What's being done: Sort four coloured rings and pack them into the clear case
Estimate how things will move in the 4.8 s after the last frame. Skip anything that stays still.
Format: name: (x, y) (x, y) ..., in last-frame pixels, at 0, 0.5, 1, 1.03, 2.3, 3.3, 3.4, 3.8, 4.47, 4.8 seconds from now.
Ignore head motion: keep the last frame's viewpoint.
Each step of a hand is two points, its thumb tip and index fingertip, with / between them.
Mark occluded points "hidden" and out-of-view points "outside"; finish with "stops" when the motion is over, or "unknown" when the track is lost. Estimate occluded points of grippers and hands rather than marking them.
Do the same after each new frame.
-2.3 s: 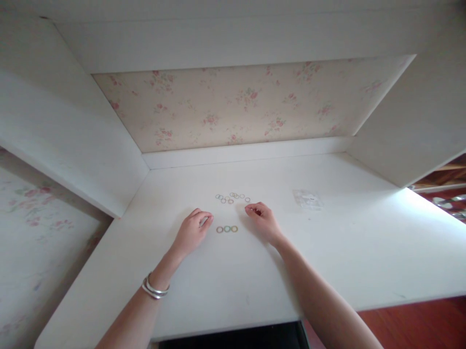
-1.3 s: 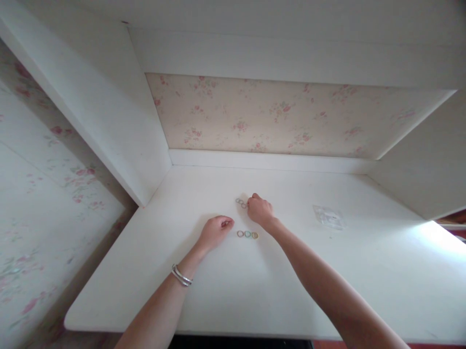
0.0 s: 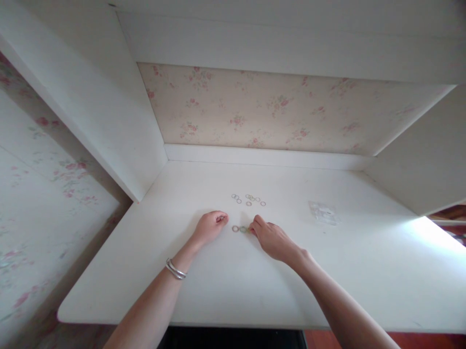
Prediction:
thin yellow ring: (250, 197) (250, 197) (250, 197) (250, 197) (251, 219) (253, 226) stops
left hand: (228, 218)/(230, 219) (228, 217)/(230, 218) (242, 210)/(243, 211) (244, 208)/(245, 209) (252, 220)/(253, 220) (252, 225)/(251, 230) (253, 224)/(252, 229) (252, 224)/(251, 230) (250, 215)/(249, 219) (231, 213)/(231, 215)
right hand: (256, 230)/(254, 234) (260, 225)/(256, 228) (267, 219)/(262, 222) (267, 219)/(263, 222) (268, 218)/(264, 221) (268, 219)/(263, 222) (268, 219)/(263, 222) (268, 220)/(263, 222) (265, 224)/(261, 224) (254, 236)/(251, 226)

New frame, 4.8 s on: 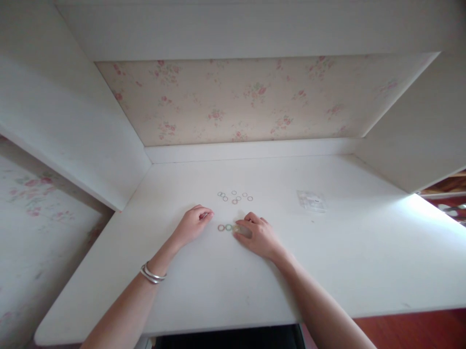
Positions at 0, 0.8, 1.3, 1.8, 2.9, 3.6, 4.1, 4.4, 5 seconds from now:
thin blue ring: (239, 199) (239, 199) (239, 199) (239, 199) (239, 199) (239, 199) (239, 199) (237, 199) (240, 223)
right hand: (238, 235)/(235, 224) (238, 231)/(235, 228) (239, 230)/(236, 229) (238, 231)/(236, 229) (241, 231)/(241, 228) (241, 230)/(238, 226) (244, 208)/(239, 203) (240, 202)/(237, 204) (245, 224)/(241, 227)

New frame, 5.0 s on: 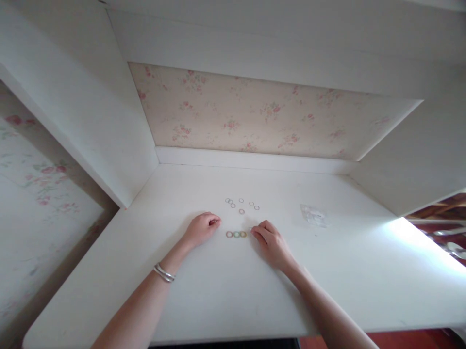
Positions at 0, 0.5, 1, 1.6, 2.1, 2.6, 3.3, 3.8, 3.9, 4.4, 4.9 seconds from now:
thin blue ring: (227, 201) (227, 201) (228, 200) (228, 203) (253, 232) (253, 232) (252, 237) stops
left hand: (219, 222)/(222, 224) (222, 216)/(223, 217) (228, 203)/(229, 202) (229, 205)/(229, 207) (255, 234)/(254, 237) (255, 226)/(253, 229) (223, 222)/(224, 224) stops
right hand: (257, 232)/(251, 234) (257, 237)/(250, 238) (258, 237)/(251, 239) (267, 226)/(261, 228) (267, 225)/(261, 226) (267, 227)/(262, 228) (259, 237)/(254, 239) (255, 240)/(250, 240) (256, 238)/(251, 239) (260, 224)/(255, 225) (243, 201)/(242, 202)

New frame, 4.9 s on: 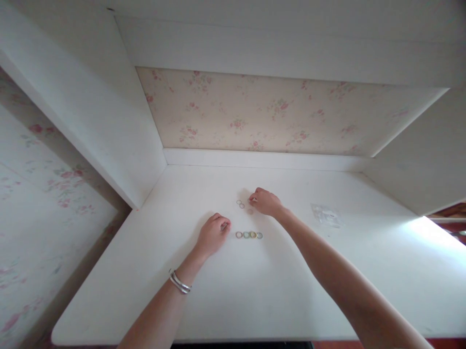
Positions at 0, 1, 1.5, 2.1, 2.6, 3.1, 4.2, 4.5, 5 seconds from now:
thin blue ring: (250, 200) (262, 234) stops
thin blue ring: (239, 202) (239, 202) (239, 202) (239, 202) (237, 201) (245, 223) (265, 234) (261, 235) (258, 234)
left hand: (229, 224)/(231, 225) (228, 225)/(231, 226) (229, 224)/(232, 225) (237, 215)/(238, 216) (237, 205)/(237, 207) (246, 221)/(246, 225) (235, 217)/(235, 218) (229, 223)/(229, 224) (228, 224)/(229, 225)
right hand: (252, 201)/(250, 201) (267, 238)/(262, 239) (266, 238)/(261, 239) (276, 232)/(271, 233) (281, 229)/(275, 230) (281, 230)/(275, 230) (274, 235)/(270, 230) (264, 240)/(260, 236) (263, 238)/(259, 237)

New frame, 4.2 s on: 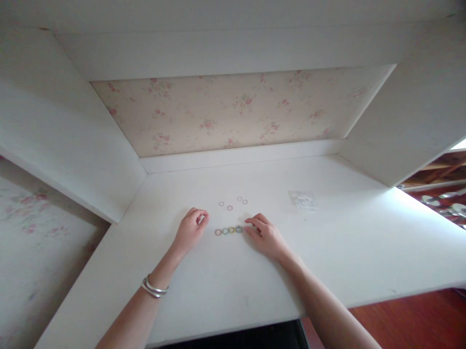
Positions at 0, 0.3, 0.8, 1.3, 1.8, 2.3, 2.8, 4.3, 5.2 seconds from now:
left hand: (208, 216)/(209, 218) (205, 223)/(206, 224) (204, 225)/(206, 226) (203, 223)/(205, 224) (201, 223)/(204, 223) (201, 224)/(205, 224) (201, 225)/(205, 225) (224, 216)/(226, 215) (228, 212)/(230, 213)
right hand: (248, 228)/(245, 224) (239, 234)/(237, 231) (238, 233)/(236, 232) (238, 219)/(236, 218) (231, 210)/(229, 212) (230, 210)/(230, 213) (229, 219)/(227, 220) (257, 213)/(254, 215) (255, 215)/(252, 216)

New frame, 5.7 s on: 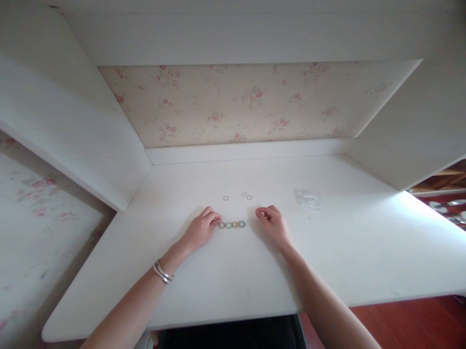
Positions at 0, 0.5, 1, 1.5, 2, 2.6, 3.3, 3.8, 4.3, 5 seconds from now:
thin pale pink ring: (244, 194) (244, 194) (245, 195) (241, 198) (223, 224) stops
thin blue-green ring: (226, 198) (226, 198) (226, 198) (226, 198) (226, 198) (226, 198) (228, 201) (239, 208) (247, 210) (245, 214)
left hand: (220, 219)/(222, 221) (221, 228)/(225, 228) (210, 215)/(213, 216) (210, 215)/(213, 217) (209, 215)/(212, 217) (210, 215)/(212, 218) (213, 227)/(215, 228) (219, 228)/(219, 231) (219, 228)/(221, 230) (218, 224)/(219, 227)
right hand: (259, 211)/(255, 212) (258, 213)/(255, 213) (245, 197)/(243, 196) (239, 200)/(238, 202) (224, 224)/(221, 226) (226, 220)/(223, 222) (229, 203)/(228, 205) (240, 206)/(238, 208) (250, 211)/(247, 213) (249, 214)/(246, 216)

